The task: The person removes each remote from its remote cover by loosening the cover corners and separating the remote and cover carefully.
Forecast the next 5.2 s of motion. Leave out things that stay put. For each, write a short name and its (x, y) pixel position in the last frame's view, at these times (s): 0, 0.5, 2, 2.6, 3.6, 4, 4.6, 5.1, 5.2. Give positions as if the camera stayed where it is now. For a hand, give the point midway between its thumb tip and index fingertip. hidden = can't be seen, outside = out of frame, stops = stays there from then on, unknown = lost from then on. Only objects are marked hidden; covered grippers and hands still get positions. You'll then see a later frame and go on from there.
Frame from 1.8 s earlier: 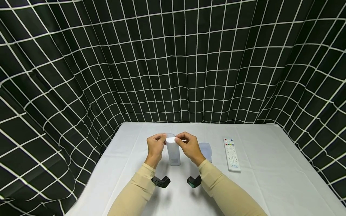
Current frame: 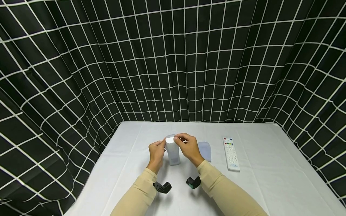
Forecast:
translucent silicone remote cover: (173, 152) (173, 154) (174, 157) (174, 158) (175, 159) (175, 159) (175, 160) (174, 155) (174, 155)
left hand: (170, 142) (172, 146) (171, 150) (171, 153) (171, 156) (171, 156) (173, 154) (173, 150) (174, 149)

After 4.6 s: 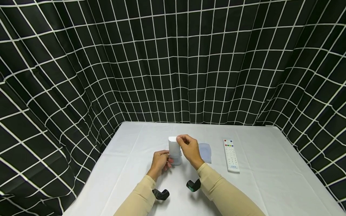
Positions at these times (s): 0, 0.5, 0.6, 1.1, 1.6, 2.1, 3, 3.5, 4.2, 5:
translucent silicone remote cover: (176, 160) (175, 155) (175, 155) (174, 144) (173, 140) (173, 137) (175, 136) (174, 137) (172, 137) (169, 138)
left hand: (173, 155) (174, 150) (175, 149) (176, 148) (173, 144) (174, 143) (176, 142) (171, 139) (168, 138) (164, 139)
right hand: (180, 138) (181, 139) (182, 140) (182, 143) (182, 145) (182, 145) (184, 145) (183, 146) (182, 148) (181, 152)

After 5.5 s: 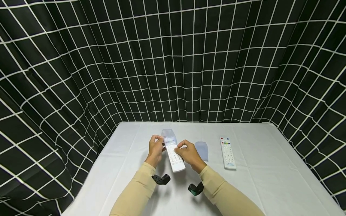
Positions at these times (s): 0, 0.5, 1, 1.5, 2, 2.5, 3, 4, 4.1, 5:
white remote control: (173, 153) (175, 156) (175, 158) (176, 159) (175, 160) (176, 161) (176, 163) (175, 158) (175, 158) (174, 152)
translucent silicone remote cover: (169, 137) (172, 138) (170, 138) (168, 138) (166, 137) (166, 137) (165, 136) (160, 144) (160, 145) (160, 151)
left hand: (165, 138) (169, 136) (167, 136) (164, 135) (163, 135) (164, 135) (163, 134) (161, 141) (161, 141) (158, 147)

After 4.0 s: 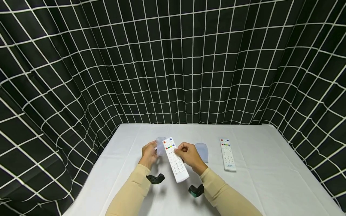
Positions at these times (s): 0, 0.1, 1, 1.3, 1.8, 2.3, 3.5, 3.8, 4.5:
translucent silicone remote cover: (160, 146) (160, 146) (160, 153) (159, 155) (159, 156) (159, 157) (158, 158) stops
left hand: (161, 142) (161, 143) (158, 148) (158, 150) (158, 151) (158, 152) (158, 154) (157, 153) (155, 152)

